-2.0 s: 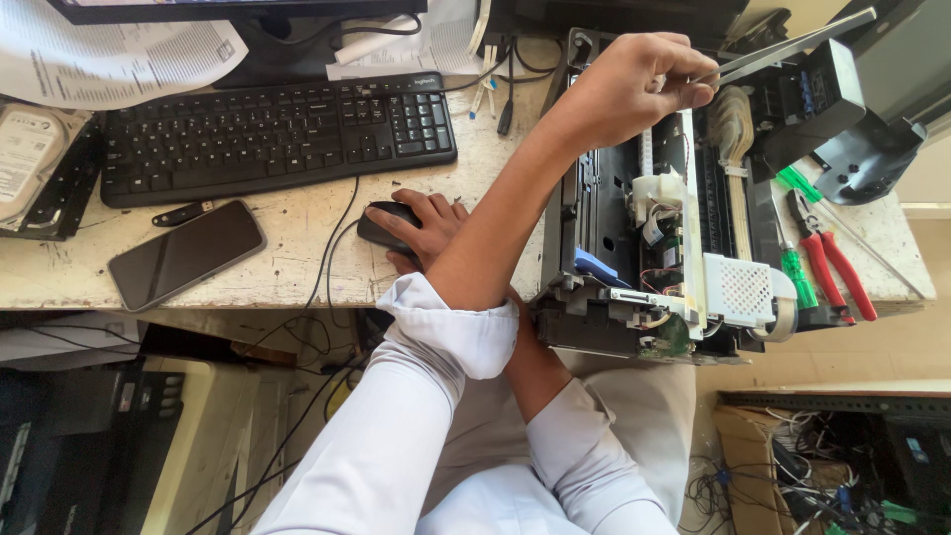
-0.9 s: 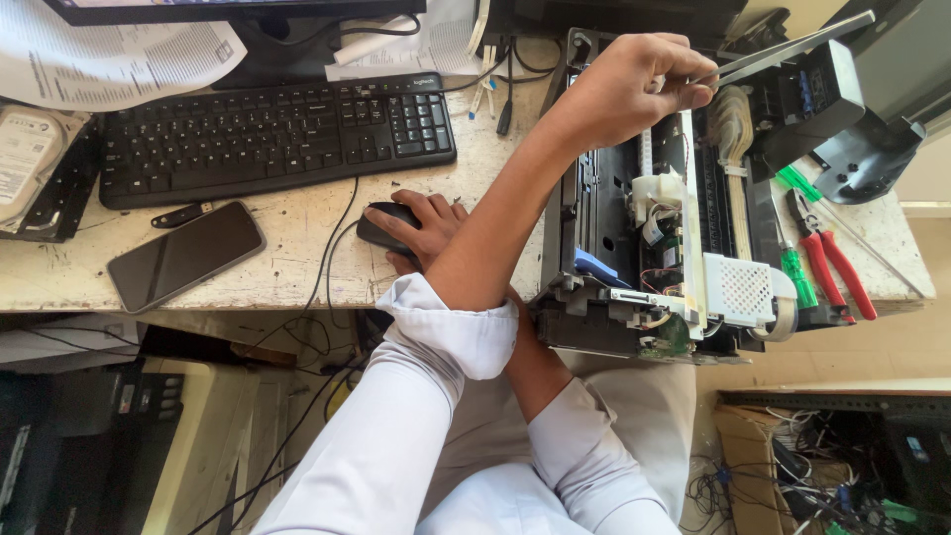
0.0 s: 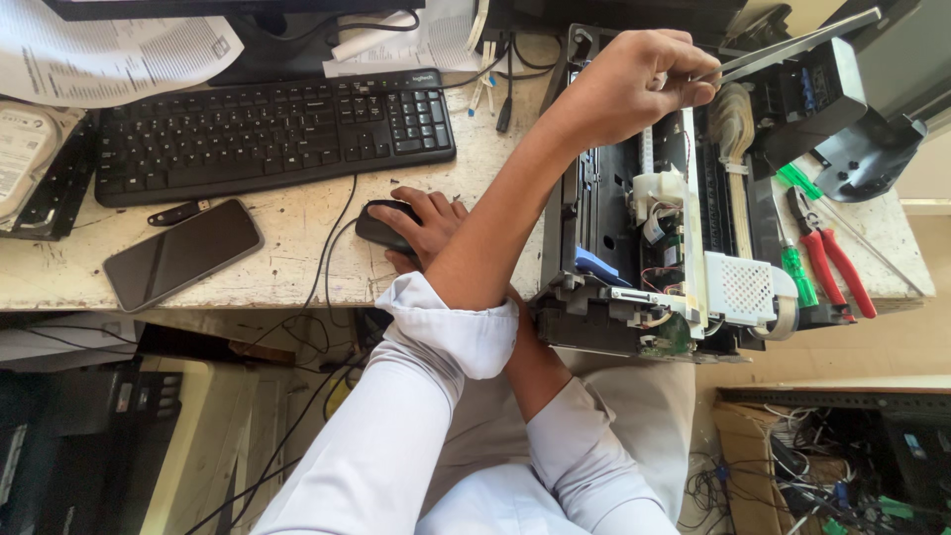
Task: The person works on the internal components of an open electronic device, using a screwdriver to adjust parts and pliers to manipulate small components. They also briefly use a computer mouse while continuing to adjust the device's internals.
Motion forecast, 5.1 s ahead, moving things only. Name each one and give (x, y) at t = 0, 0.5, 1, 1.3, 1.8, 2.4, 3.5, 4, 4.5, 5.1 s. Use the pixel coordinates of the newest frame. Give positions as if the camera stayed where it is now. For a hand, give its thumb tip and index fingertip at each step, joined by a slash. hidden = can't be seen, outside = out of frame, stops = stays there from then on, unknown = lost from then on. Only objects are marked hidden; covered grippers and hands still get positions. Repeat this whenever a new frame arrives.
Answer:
metal tweezers: (785, 49) (784, 49) (783, 51) (783, 51) (784, 52) (785, 52) (792, 120) (786, 174) (826, 203) (722, 288)
left hand: (715, 98)/(721, 75) (714, 98)/(718, 78) (715, 99)/(720, 78) (714, 101)/(718, 80) (715, 101)/(717, 83) (717, 100)/(720, 81) (716, 151)/(731, 136) (696, 202)/(711, 192) (730, 207)/(752, 194) (680, 236)/(692, 208)
right hand: (393, 260)/(371, 205) (394, 260)/(370, 207) (392, 262)/(375, 208) (394, 262)/(375, 210) (395, 260)/(372, 209) (385, 264)/(366, 222) (547, 432)/(555, 413) (779, 219)/(862, 162) (758, 193)/(782, 186) (659, 282)/(692, 262)

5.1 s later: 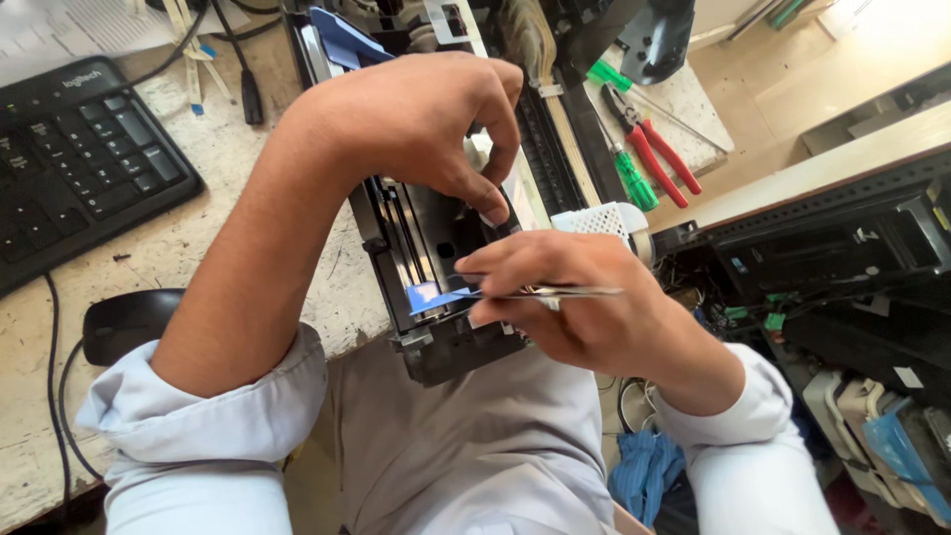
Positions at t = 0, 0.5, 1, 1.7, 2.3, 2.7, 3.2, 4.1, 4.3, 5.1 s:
metal tweezers: (547, 291) (554, 138) (575, 108) (561, 141) (547, 136) (549, 137) (568, 163) (549, 196) (555, 207) (539, 195)
left hand: (486, 218)/(485, 178) (485, 195)/(499, 168) (464, 232)/(496, 196) (484, 231)/(466, 185) (457, 199)/(472, 196) (461, 190)/(473, 183) (458, 199)/(478, 186) (459, 195)/(480, 181) (460, 195)/(481, 180) (467, 196)/(495, 158)
right hand: (482, 308)/(505, 276) (509, 198)/(519, 165) (538, 144)/(534, 147) (510, 188)/(540, 160) (511, 196)/(526, 150) (509, 194)/(528, 151) (518, 200)/(533, 170) (508, 222)/(538, 191) (517, 231)/(526, 204) (513, 206)/(532, 193)

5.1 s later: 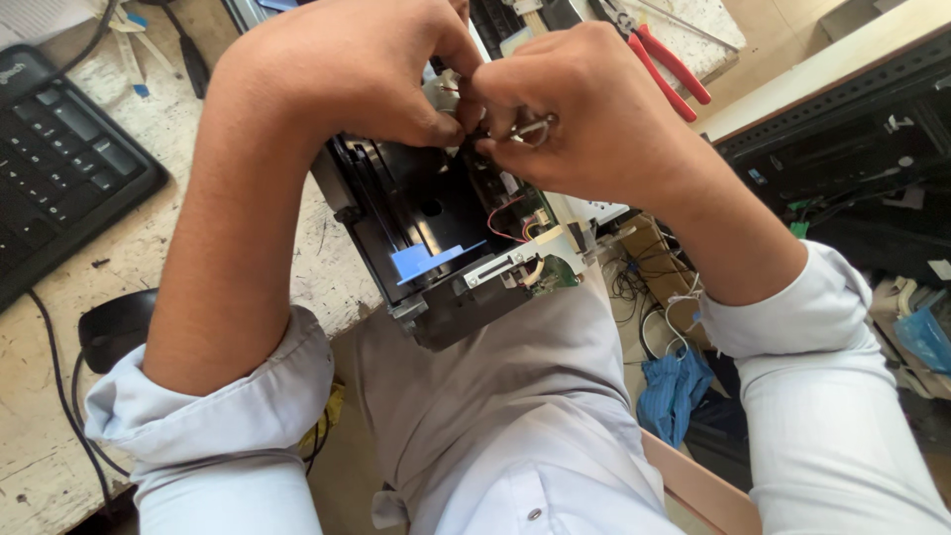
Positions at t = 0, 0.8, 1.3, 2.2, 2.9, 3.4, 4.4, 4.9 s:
left hand: (443, 143)/(469, 93) (433, 139)/(459, 93) (436, 140)/(460, 104) (443, 125)/(448, 76) (443, 123)/(452, 81) (443, 132)/(458, 82) (444, 121)/(458, 84) (445, 115)/(454, 65)
right hand: (496, 147)/(514, 129) (498, 135)/(515, 127) (501, 137)/(518, 126) (492, 135)/(507, 121) (494, 136)/(503, 117) (498, 139)/(507, 120) (494, 132)/(508, 120) (496, 127)/(500, 111)

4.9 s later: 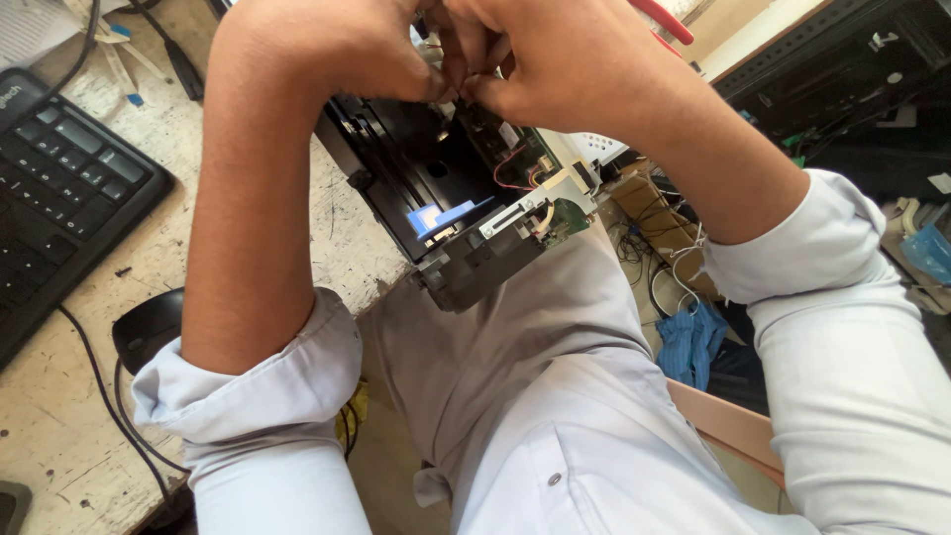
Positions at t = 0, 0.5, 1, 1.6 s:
left hand: (434, 83)/(436, 33) (428, 83)/(448, 51) (420, 79)/(443, 41) (432, 82)/(446, 48)
right hand: (486, 86)/(488, 68) (485, 80)/(468, 49) (484, 77)/(482, 57) (482, 79)/(483, 54)

